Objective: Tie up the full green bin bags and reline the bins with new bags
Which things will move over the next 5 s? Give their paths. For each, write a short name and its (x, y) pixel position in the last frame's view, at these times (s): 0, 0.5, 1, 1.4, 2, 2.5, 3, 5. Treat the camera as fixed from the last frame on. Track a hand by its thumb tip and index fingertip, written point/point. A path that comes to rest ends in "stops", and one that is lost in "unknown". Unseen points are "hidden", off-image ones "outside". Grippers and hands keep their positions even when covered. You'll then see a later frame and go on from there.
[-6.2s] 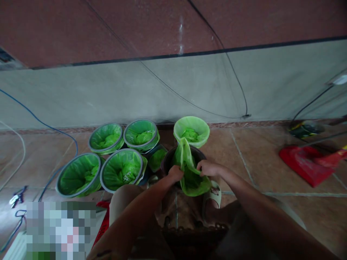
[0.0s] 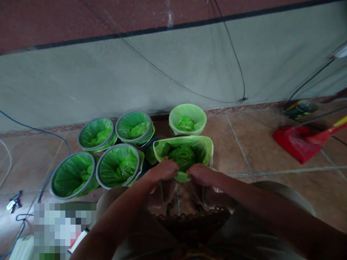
left hand: (175, 175)/(176, 176) (160, 159)/(163, 161) (186, 174)/(190, 154) (183, 166)/(180, 170) (174, 165)/(172, 170) (168, 173)/(172, 166) (162, 170)/(165, 173) (148, 156)/(150, 156)
right hand: (192, 177)/(192, 179) (204, 166)/(206, 170) (203, 157)/(194, 151) (216, 155)/(207, 156) (214, 147)/(209, 146) (212, 150)/(210, 153) (216, 143)/(216, 146) (200, 130)/(199, 131)

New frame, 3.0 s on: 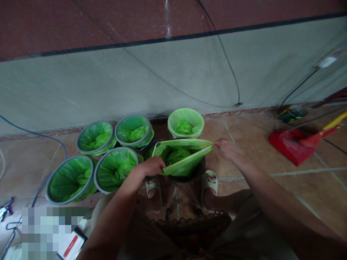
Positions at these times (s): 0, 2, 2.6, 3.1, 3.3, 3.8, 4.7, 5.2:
green drawstring bin bag: (181, 157) (182, 156) (185, 160) (184, 166) (184, 164) (183, 159) stops
left hand: (161, 173)/(164, 176) (148, 159)/(149, 160) (146, 145)/(149, 145) (159, 156)/(157, 154) (152, 153)/(154, 148) (149, 148)/(149, 146) (141, 146)/(143, 143) (150, 147)/(147, 146)
right hand: (214, 146)/(213, 149) (198, 133)/(197, 134) (211, 142)/(214, 146) (196, 151)/(194, 144) (200, 150)/(198, 150) (206, 143)/(207, 144) (220, 164)/(217, 165) (206, 157)/(205, 153)

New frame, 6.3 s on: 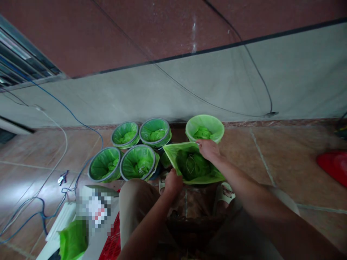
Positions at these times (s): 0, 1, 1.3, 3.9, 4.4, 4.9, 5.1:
green drawstring bin bag: (194, 164) (192, 169) (192, 168) (195, 172) (197, 168) stops
right hand: (199, 146)/(196, 143) (190, 152)/(186, 144) (187, 147)/(188, 150) (197, 156)/(196, 158) (212, 140)/(212, 134) (195, 144)/(195, 152) (200, 146)/(200, 151)

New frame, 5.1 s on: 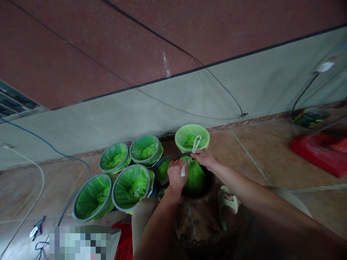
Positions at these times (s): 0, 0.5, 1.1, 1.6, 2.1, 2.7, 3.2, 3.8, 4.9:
left hand: (186, 164)/(187, 167) (184, 157)/(184, 164) (190, 161)/(191, 163) (189, 163)/(188, 164) unknown
right hand: (192, 155)/(192, 160) (191, 156)/(192, 161) (190, 158)/(183, 155) (191, 161)/(190, 164) (190, 167)/(191, 169) (192, 162)/(191, 165) (191, 165)/(186, 165) (189, 163)/(189, 168) (191, 161)/(193, 164)

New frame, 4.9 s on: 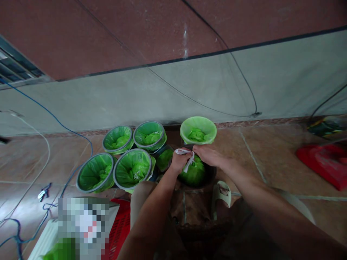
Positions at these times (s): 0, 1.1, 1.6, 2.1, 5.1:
left hand: (194, 154)/(192, 154) (186, 153)/(185, 155) (191, 164)/(185, 154) (188, 159)/(191, 151) unknown
right hand: (196, 152)/(196, 155) (200, 157)/(194, 150) (196, 156)/(196, 156) (197, 148)/(196, 147) (195, 165)/(187, 161)

